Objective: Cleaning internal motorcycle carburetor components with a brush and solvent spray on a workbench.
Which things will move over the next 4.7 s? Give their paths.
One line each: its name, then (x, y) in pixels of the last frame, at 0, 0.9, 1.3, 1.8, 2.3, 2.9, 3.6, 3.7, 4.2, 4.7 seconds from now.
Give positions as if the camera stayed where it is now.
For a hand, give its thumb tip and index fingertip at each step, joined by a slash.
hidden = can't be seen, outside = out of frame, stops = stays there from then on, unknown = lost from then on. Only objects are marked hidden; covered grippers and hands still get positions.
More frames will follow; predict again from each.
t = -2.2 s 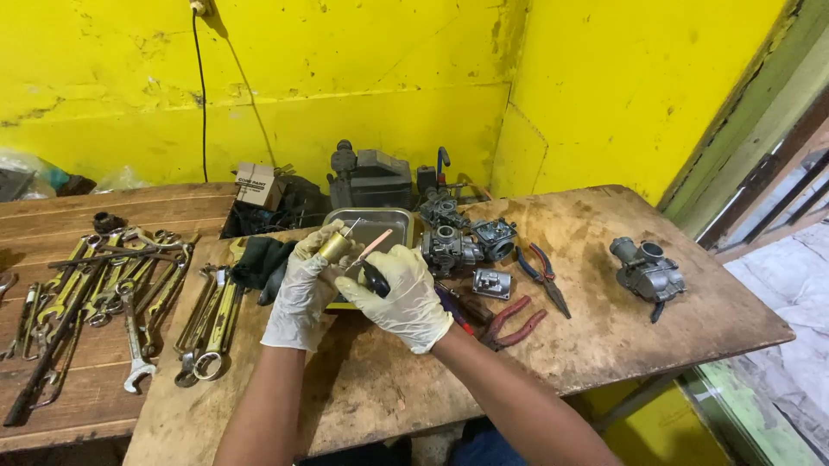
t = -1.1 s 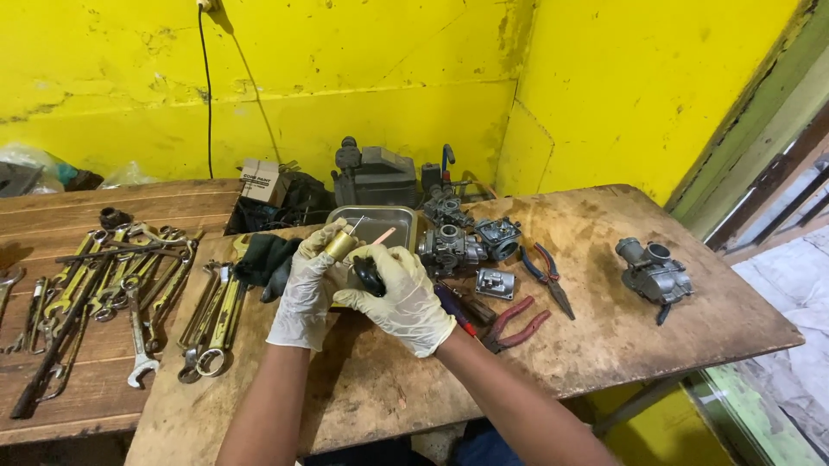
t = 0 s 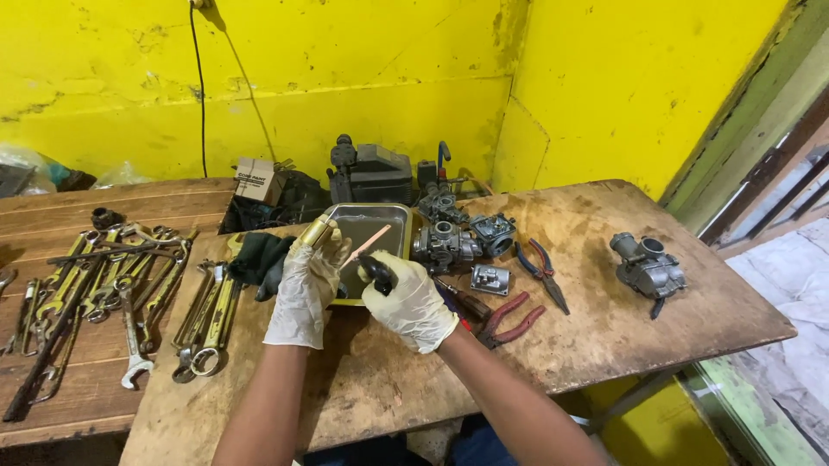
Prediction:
brass carburetor throttle slide with needle: (316, 233) (317, 240) (318, 240) (315, 248) (316, 257) (313, 257) (312, 257) (314, 260) (314, 249) (322, 243)
clear spray bottle with black trigger head: (383, 281) (378, 280) (376, 280) (376, 278) (377, 282) (382, 278) (380, 278) (381, 278) (366, 286) (369, 286)
left hand: (315, 234)/(315, 229) (315, 239)/(318, 237) (316, 241)/(318, 238) (305, 244)/(324, 233) (315, 248)/(332, 239) (310, 248)/(329, 240) (309, 246)/(330, 241) (311, 245)/(331, 242) (308, 243)/(320, 237) (319, 239)/(326, 232)
right hand: (368, 287)/(366, 274) (368, 287)/(363, 264) (368, 286)/(363, 269) (363, 287)/(361, 271) (366, 290)/(359, 281) (369, 288)/(365, 277) (361, 288)/(356, 270) (363, 288)/(358, 271) (352, 291)/(349, 269) (354, 289)/(356, 280)

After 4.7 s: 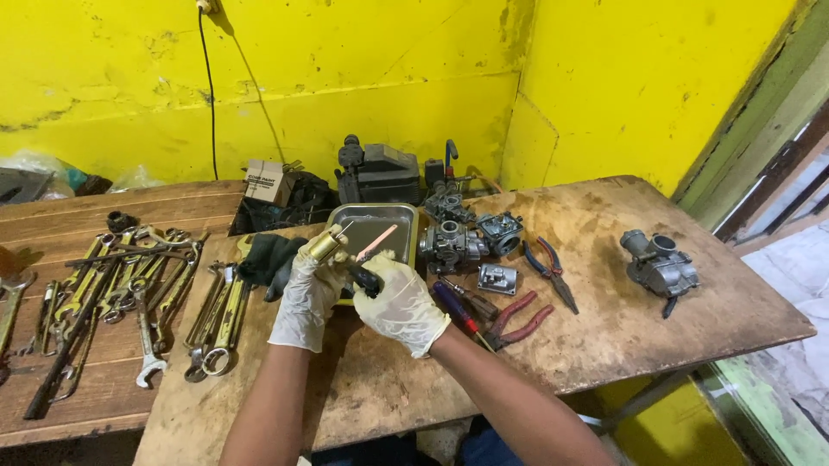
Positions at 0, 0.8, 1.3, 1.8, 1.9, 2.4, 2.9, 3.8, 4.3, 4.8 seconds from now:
brass carburetor throttle slide with needle: (325, 243) (328, 239) (337, 237) (332, 236) (332, 237) (342, 243) (348, 245) (348, 251) stops
clear spray bottle with black trigger head: (372, 286) (373, 281) (382, 275) (383, 275) (381, 276) (383, 272) (392, 270) (435, 324) (461, 302) (454, 303)
left hand: (322, 240)/(329, 232) (330, 240)/(330, 226) (344, 243)/(327, 224) (337, 243)/(311, 222) (335, 243)/(309, 222) (356, 249)/(326, 226) (350, 242)/(332, 224) (349, 254)/(348, 232) stops
right hand: (356, 290)/(358, 281) (357, 287)/(355, 271) (362, 279)/(367, 272) (366, 283)/(367, 275) (363, 283)/(366, 275) (368, 280)/(369, 277) (379, 273)/(383, 279) (357, 263)/(365, 259) (369, 251)/(384, 251) (343, 261)/(367, 259)

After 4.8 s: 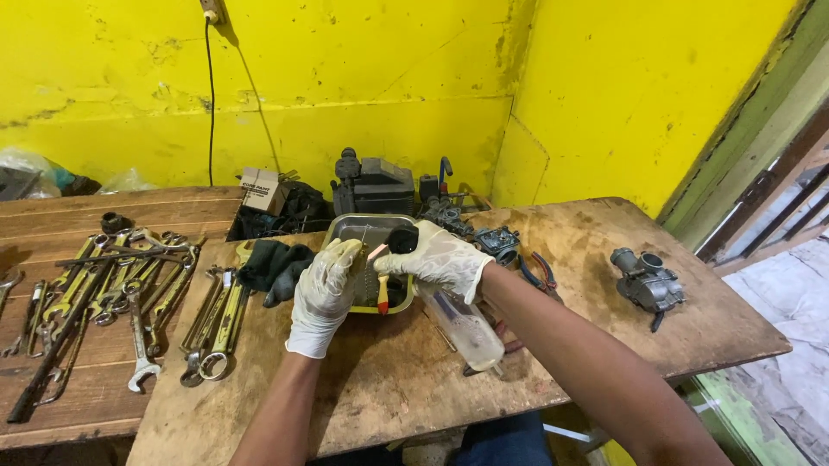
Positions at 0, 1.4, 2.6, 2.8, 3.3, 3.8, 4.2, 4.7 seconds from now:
brass carburetor throttle slide with needle: (358, 260) (365, 261) (328, 240) (325, 239) (338, 246) (343, 247) (349, 254) (353, 259)
clear spray bottle with black trigger head: (453, 312) (458, 299) (410, 312) stops
left hand: (358, 256)/(360, 243) (359, 260)/(366, 247) (328, 243)/(310, 225) (326, 242)/(314, 226) (339, 249)/(334, 245) (348, 253)/(340, 253) (364, 255)/(370, 257) (344, 253)/(336, 248)
right hand: (352, 265)/(374, 265) (375, 259)/(400, 259) (369, 307)/(379, 254) (395, 271)/(386, 245) (374, 237)/(367, 222) (370, 239)/(370, 242) (363, 250)/(364, 248) (360, 263)/(352, 240)

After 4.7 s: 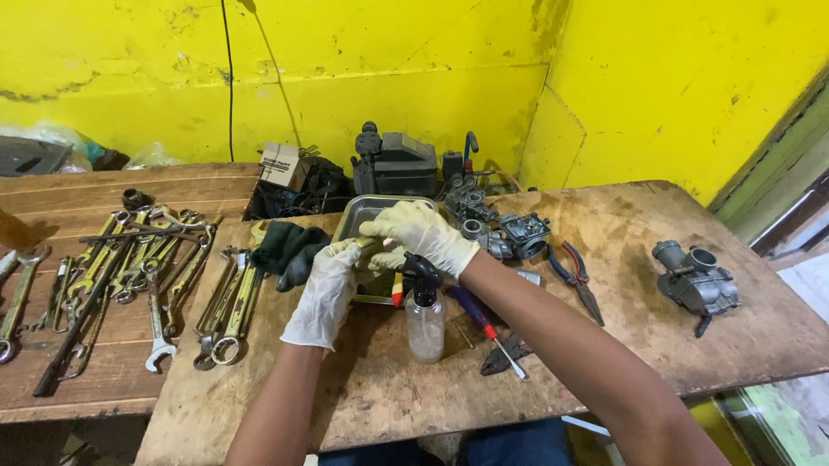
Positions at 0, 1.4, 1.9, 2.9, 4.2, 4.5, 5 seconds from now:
brass carburetor throttle slide with needle: (370, 246) (531, 257) (550, 275) (497, 286) hidden (504, 288) (504, 288)
clear spray bottle with black trigger head: (425, 315) (425, 315) (425, 315) (425, 315) (425, 315) (425, 315) (441, 304)
left hand: (361, 239)/(354, 233) (369, 244)/(372, 232) (374, 237)/(369, 235) (366, 243)/(372, 231) (362, 252)/(352, 237) (367, 282)/(355, 269) (367, 279)/(356, 277)
right hand: (378, 251)/(370, 226) (528, 268)/(532, 265) (553, 290)/(556, 273) (492, 298)/(510, 291) (453, 332)/(439, 270) (412, 321)/(407, 252) (420, 275)/(418, 245)

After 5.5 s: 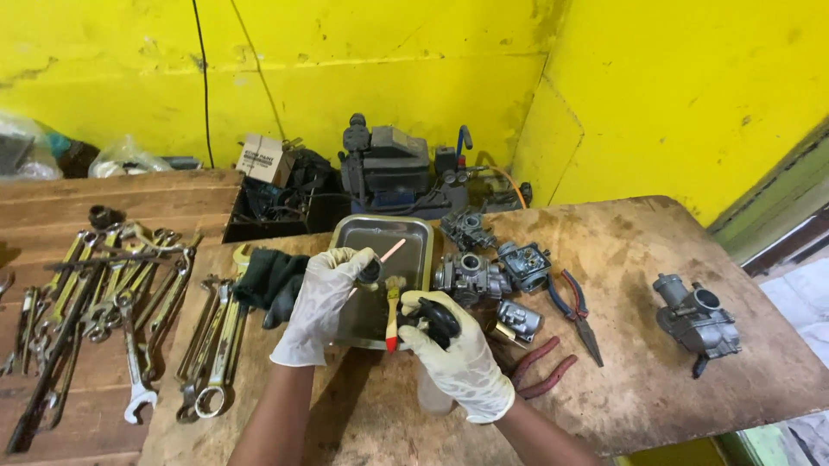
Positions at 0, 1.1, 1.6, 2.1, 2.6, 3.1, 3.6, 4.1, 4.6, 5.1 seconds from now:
clear spray bottle with black trigger head: (439, 340) (429, 335) (429, 329) (426, 328) (427, 329) (428, 327) (428, 329) (426, 325) (424, 339) (427, 333)
small dark round carburetor cap: (369, 272) (373, 248) (375, 250) (379, 254) (379, 255) (379, 253) (379, 255) (380, 248) (364, 237) (371, 240)
left hand: (371, 251)/(375, 264) (375, 228)/(367, 244) (377, 233)/(370, 249) (379, 235)/(376, 248) (380, 236)/(375, 249) (379, 235)/(373, 246) (379, 235)/(370, 249) (380, 244)/(367, 250) (380, 244)/(363, 239) (385, 245)/(374, 246)
right hand: (404, 331)/(406, 301) (387, 288)/(401, 292) (386, 291)/(418, 312) (383, 290)/(415, 310) (376, 296)/(404, 303) (375, 298)/(407, 309) (382, 295)/(421, 315) (381, 295)/(402, 310) (368, 290)/(388, 283) (386, 277)/(404, 285)

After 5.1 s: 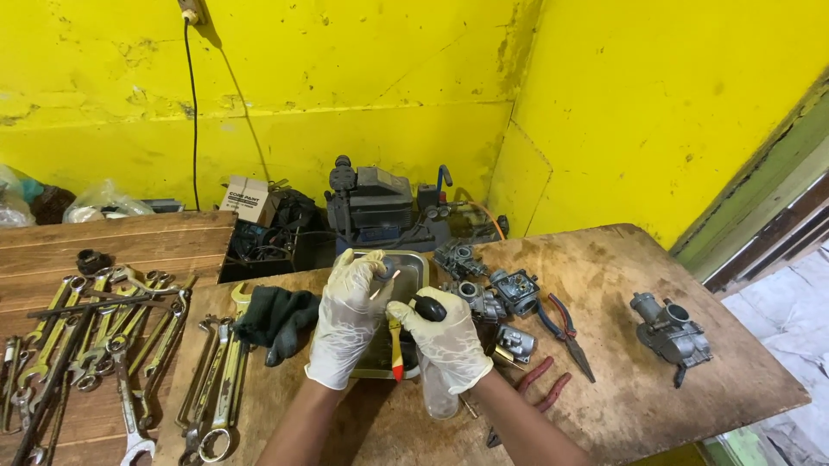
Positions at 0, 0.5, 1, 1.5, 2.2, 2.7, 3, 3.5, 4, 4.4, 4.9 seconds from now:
clear spray bottle with black trigger head: (431, 360) (438, 358) (439, 359) (437, 355) (435, 363) (441, 363) (449, 354) (452, 347) (439, 355) (442, 362) (449, 356)
right hand: (393, 306)/(410, 313) (398, 300)/(417, 309) (394, 301)/(413, 304) (400, 296)/(417, 308) (388, 313)/(408, 328) (401, 307)/(418, 320) (413, 295)/(428, 308) (388, 298)/(410, 298) (381, 313)/(416, 324) (388, 314)/(421, 325) (400, 298)/(423, 308)

